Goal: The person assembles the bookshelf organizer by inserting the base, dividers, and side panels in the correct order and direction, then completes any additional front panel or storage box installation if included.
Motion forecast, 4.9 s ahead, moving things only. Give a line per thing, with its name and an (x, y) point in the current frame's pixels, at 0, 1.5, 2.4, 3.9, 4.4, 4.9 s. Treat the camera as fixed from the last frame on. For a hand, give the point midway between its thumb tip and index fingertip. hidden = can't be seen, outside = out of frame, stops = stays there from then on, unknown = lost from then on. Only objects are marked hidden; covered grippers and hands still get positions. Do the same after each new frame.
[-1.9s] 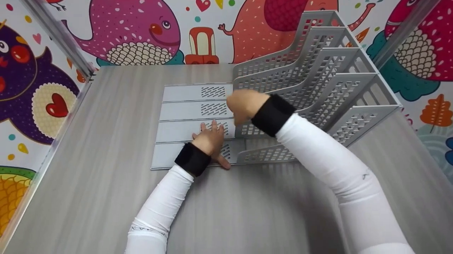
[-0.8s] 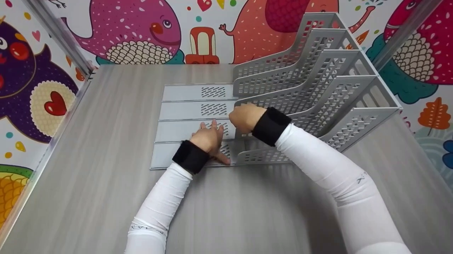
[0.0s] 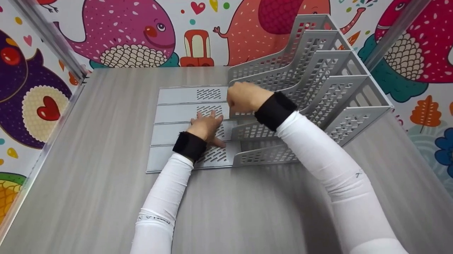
right hand: (236, 114) (244, 98) unknown

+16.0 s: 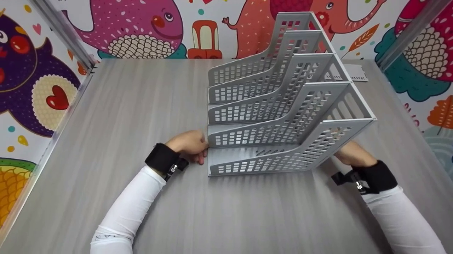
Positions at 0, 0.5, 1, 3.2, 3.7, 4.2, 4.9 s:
gray perforated divider rack: (287, 101) (277, 89) (272, 76) (268, 77) (268, 77) (268, 76) (281, 82)
wide gray grooved panel: (244, 129) (240, 116) (236, 105) (236, 104) (235, 104) (235, 104) (226, 96)
left hand: (206, 153) (202, 139) (202, 131) (207, 131) (206, 132) (206, 131) (204, 112)

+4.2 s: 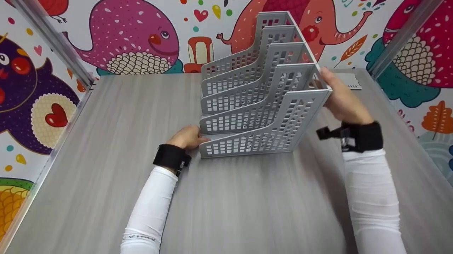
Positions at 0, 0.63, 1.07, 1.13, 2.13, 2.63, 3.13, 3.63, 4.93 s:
gray perforated divider rack: (263, 89) (276, 94) (259, 100) (257, 100) (247, 110) stops
wide gray grooved panel: (232, 116) (222, 109) (206, 106) (205, 107) (206, 102) stops
left hand: (204, 144) (202, 125) (193, 106) (193, 105) (201, 64) (211, 43) (211, 47) (212, 38) (236, 64)
right hand: (310, 71) (344, 86) unknown

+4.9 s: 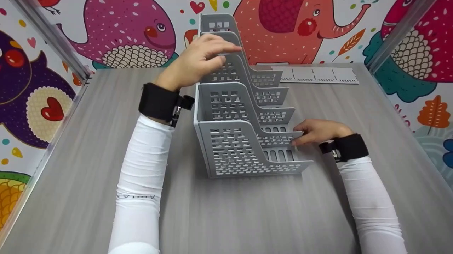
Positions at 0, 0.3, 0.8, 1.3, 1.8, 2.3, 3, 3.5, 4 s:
gray perforated divider rack: (243, 105) (244, 105) (243, 105) (240, 104) (241, 104) (240, 104) (238, 86) (239, 81) (239, 82)
wide gray grooved panel: (200, 96) (200, 97) (200, 97) (199, 96) (199, 96) (198, 96) (199, 75) (200, 71) (200, 71)
narrow gray front panel: (314, 75) (314, 75) (314, 75) (314, 75) (304, 72) (315, 90) (298, 92) (300, 89) (312, 88)
left hand: (231, 56) (220, 88) (221, 113) (219, 116) (225, 121) (224, 119) (217, 95) (217, 93) (218, 98)
right hand: (294, 147) (295, 148) (297, 146) (293, 94) (290, 88) (297, 98) (299, 111) (312, 104) (323, 104)

